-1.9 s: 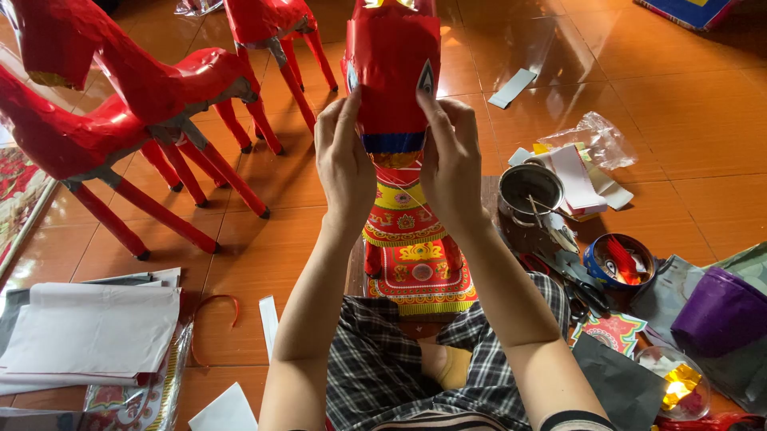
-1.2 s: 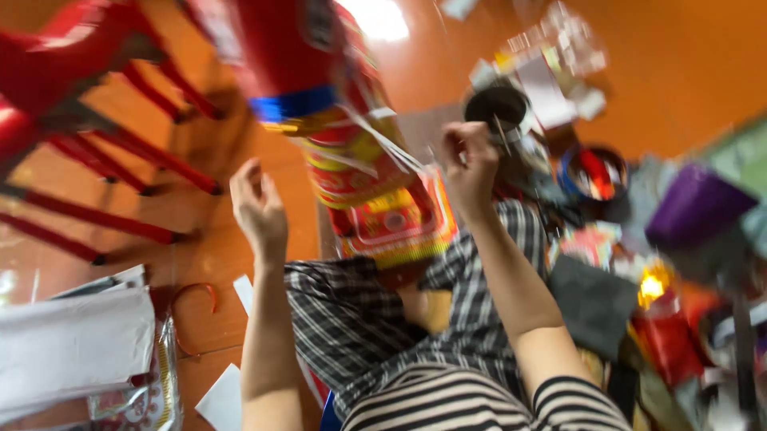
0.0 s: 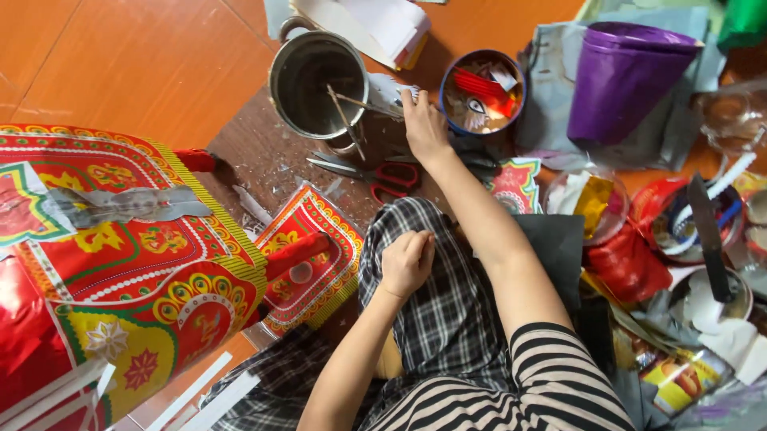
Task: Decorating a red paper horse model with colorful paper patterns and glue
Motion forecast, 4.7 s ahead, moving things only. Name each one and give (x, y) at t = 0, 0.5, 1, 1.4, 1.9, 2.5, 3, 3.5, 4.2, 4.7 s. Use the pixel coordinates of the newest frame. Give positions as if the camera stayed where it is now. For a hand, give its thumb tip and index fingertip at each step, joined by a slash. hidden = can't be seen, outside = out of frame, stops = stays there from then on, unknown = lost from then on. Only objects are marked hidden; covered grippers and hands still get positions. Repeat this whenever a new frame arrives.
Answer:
white jagged paper cutout: (393, 92) (393, 92) (393, 87) (412, 79) (400, 82) (432, 92) (328, 253) outside outside (279, 326)
long wooden glue brush: (346, 122) (346, 122) (346, 122) (346, 122) (346, 122) (346, 122) (346, 122) hidden hidden (363, 33)
left hand: (431, 237)/(431, 235) (429, 229)/(430, 227) (431, 230)/(432, 228) (429, 231)/(430, 229) (427, 230)/(428, 228) (431, 233)/(431, 219) (361, 221)/(366, 226) (294, 361)/(289, 366) (260, 346)/(251, 339) (283, 319)/(282, 302)
right hand: (415, 114)/(406, 94) (433, 64)/(432, 59) (415, 96)/(414, 80) (419, 106)/(425, 105) (424, 94)/(414, 75) (445, 126)/(440, 119) (413, 227)/(403, 212) (317, 344)/(335, 334) (160, 145)/(175, 167) (364, 58)/(362, 48)

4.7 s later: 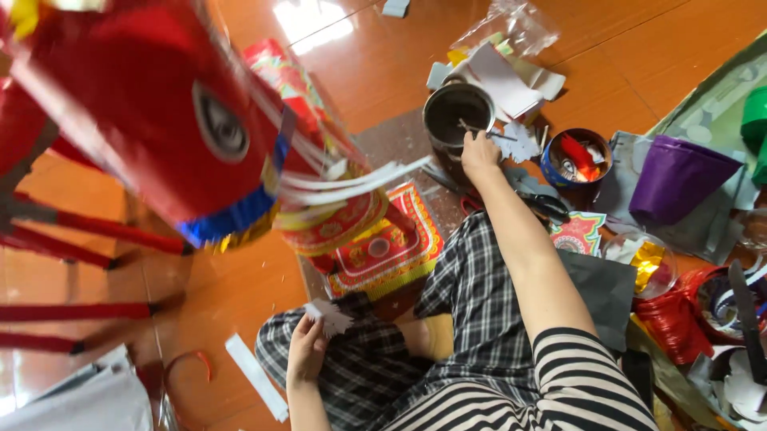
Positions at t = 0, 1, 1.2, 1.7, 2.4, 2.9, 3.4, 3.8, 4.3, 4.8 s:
decorated red paper horse: (264, 150) (264, 150) (264, 150) (303, 224) (287, 236) (278, 253) (259, 270) (251, 281) (215, 301) (215, 301)
white jagged paper cutout: (328, 316) (343, 355) (340, 396) (310, 400) (294, 397) (296, 394) (295, 394) (299, 392) (365, 357) (363, 391)
long wooden glue brush: (470, 131) (485, 165) (501, 157) (389, 174) (422, 232) (360, 239) (396, 164) (435, 252) (486, 152) (479, 166)
left hand: (320, 319)/(324, 304) (333, 364)/(341, 351) (317, 422)/(317, 417) outside outside outside outside outside (363, 405)/(353, 385) outside/(338, 428)
right hand: (470, 145)/(471, 138) (485, 182)/(475, 161) (512, 213)/(501, 193) (487, 222)/(478, 207) (502, 226)/(501, 228) (454, 254)/(432, 252) (502, 213)/(476, 197) (503, 278)/(487, 269) (495, 160)/(498, 135) outside

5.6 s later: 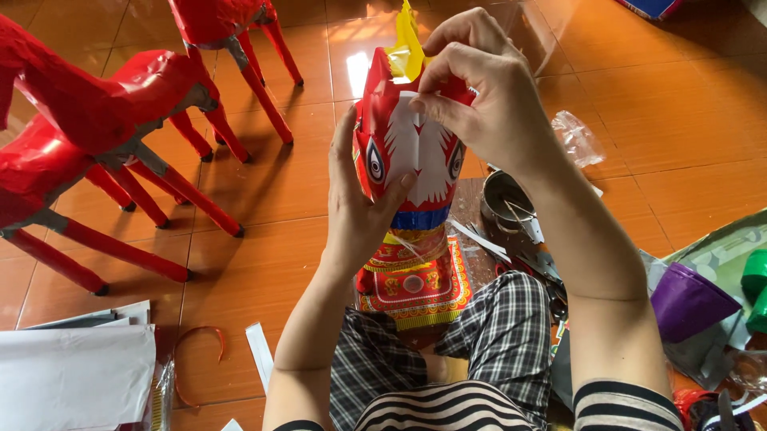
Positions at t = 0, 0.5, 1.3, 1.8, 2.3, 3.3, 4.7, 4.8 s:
decorated red paper horse: (405, 180) (406, 180) (365, 170) stops
white jagged paper cutout: (418, 150) (407, 150) (326, 153) stops
black paper sheet: (596, 381) (596, 381) (596, 381) (596, 381) (596, 381) (579, 365) (536, 365) (536, 365)
left hand: (409, 177)/(353, 116) (393, 177)/(348, 114) (342, 231)/(343, 204) (293, 258)/(289, 240) (344, 295)/(346, 279) (358, 320)/(362, 300) (373, 317)/(374, 299) (375, 318)/(377, 301)
right hand: (409, 105)/(430, 99) (425, 174)/(484, 95) (460, 277)/(465, 229) (543, 307)/(539, 301) (509, 312)/(508, 302) (502, 337)/(497, 328) (484, 317)/(482, 307) (509, 301)/(505, 294)

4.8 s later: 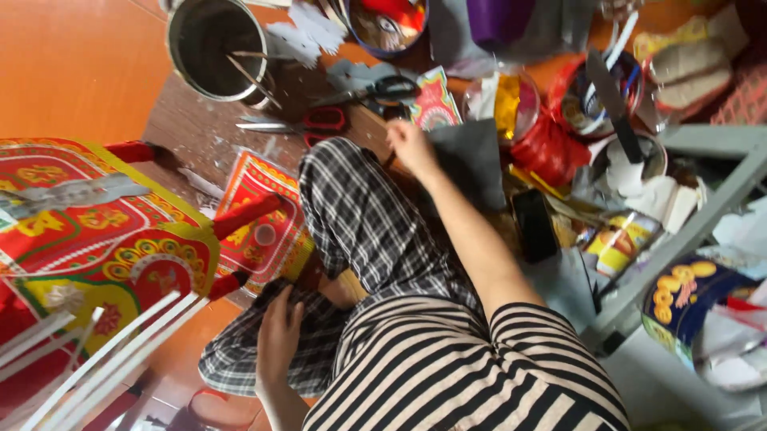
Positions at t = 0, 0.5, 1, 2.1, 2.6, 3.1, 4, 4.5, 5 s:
decorated red paper horse: (90, 233) (90, 233) (90, 233) (99, 274) outside outside outside outside outside
round blue tin of paper cutouts: (387, 20) outside outside stops
left hand: (300, 307)/(289, 289) (405, 245)/(398, 208) (392, 228)/(394, 206) (226, 307)/(204, 307) (157, 334)/(144, 333) (330, 167)/(340, 167) (335, 155)/(334, 142) (336, 159)/(334, 152) (330, 241)/(321, 221)
right hand: (392, 132)/(384, 127) (399, 53)/(398, 19) (380, 117)/(385, 126) (256, 250)/(242, 234) (219, 250)/(209, 235) outside outside outside (321, 187)/(319, 185)

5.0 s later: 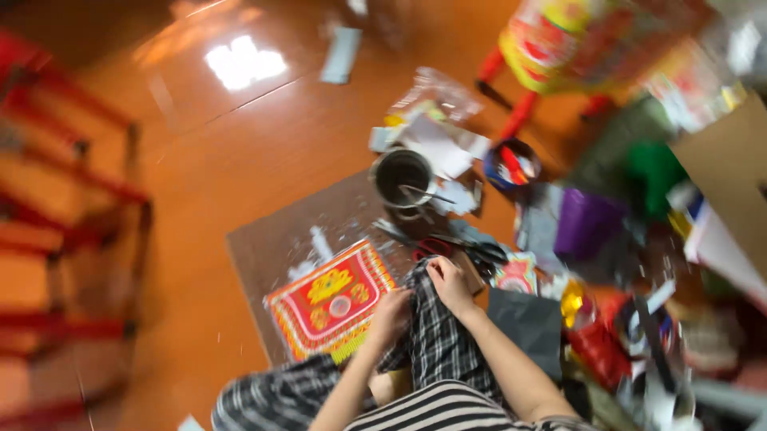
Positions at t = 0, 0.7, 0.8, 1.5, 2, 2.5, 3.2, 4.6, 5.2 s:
long wooden glue brush: (419, 206) (419, 206) (419, 206) (419, 206) (419, 206) (419, 206) hidden (377, 208) (201, 214)
plain red paper horse: outside outside outside outside outside outside (215, 244) (229, 225) (197, 247)
left hand: (403, 309)/(408, 290) (225, 381)/(227, 384) (220, 387)/(219, 387) outside (36, 301)/(20, 301) (16, 288)/outside (226, 305)/(220, 290) (219, 286)/(222, 286) (255, 274)/(243, 272)
right hand: (428, 266)/(427, 264) (354, 345)/(357, 341) (352, 343)/(353, 338) outside outside (278, 425)/(305, 429) (351, 253)/(350, 234) (398, 228)/(390, 223) (249, 272)/(228, 254)

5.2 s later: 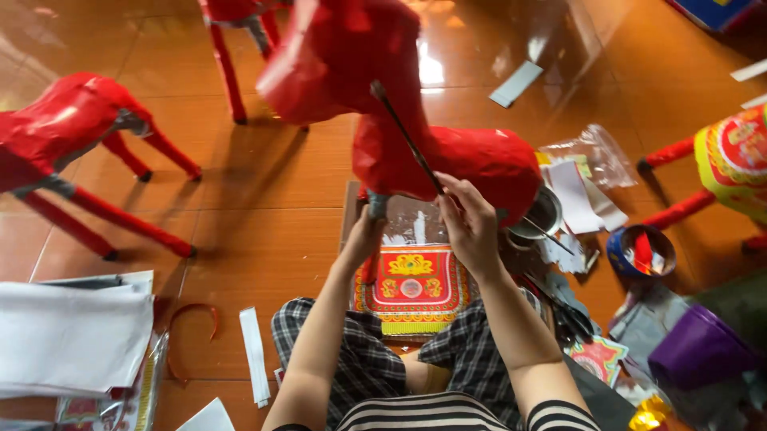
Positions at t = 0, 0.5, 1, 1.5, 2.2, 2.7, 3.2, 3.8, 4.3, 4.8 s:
long wooden glue brush: (410, 141) (376, 139) (426, 198) (558, 196) (561, 186) (520, 212) (516, 209) (416, 199) (529, 194) (559, 195)
plain red paper horse: (431, 156) (428, 151) (443, 144) (414, 145) (405, 145) (406, 143) (395, 139) (452, 149) (413, 145) (408, 145)
left hand: (389, 219)/(380, 214) (387, 214)/(378, 209) (386, 209)/(382, 202) (381, 211)/(381, 212) (366, 208)/(370, 207) (364, 200)/(365, 204) (365, 208)/(367, 213) (400, 211)/(396, 210) (380, 213)/(378, 214) (373, 211)/(376, 219)
right hand: (443, 198)/(438, 176) (419, 182)/(414, 164) (447, 237)/(443, 234) (539, 234)/(538, 227) (541, 215)/(537, 209) (484, 242)/(482, 235) (495, 237)/(486, 232) (417, 234)/(416, 231) (506, 236)/(506, 229) (517, 225)/(509, 224)

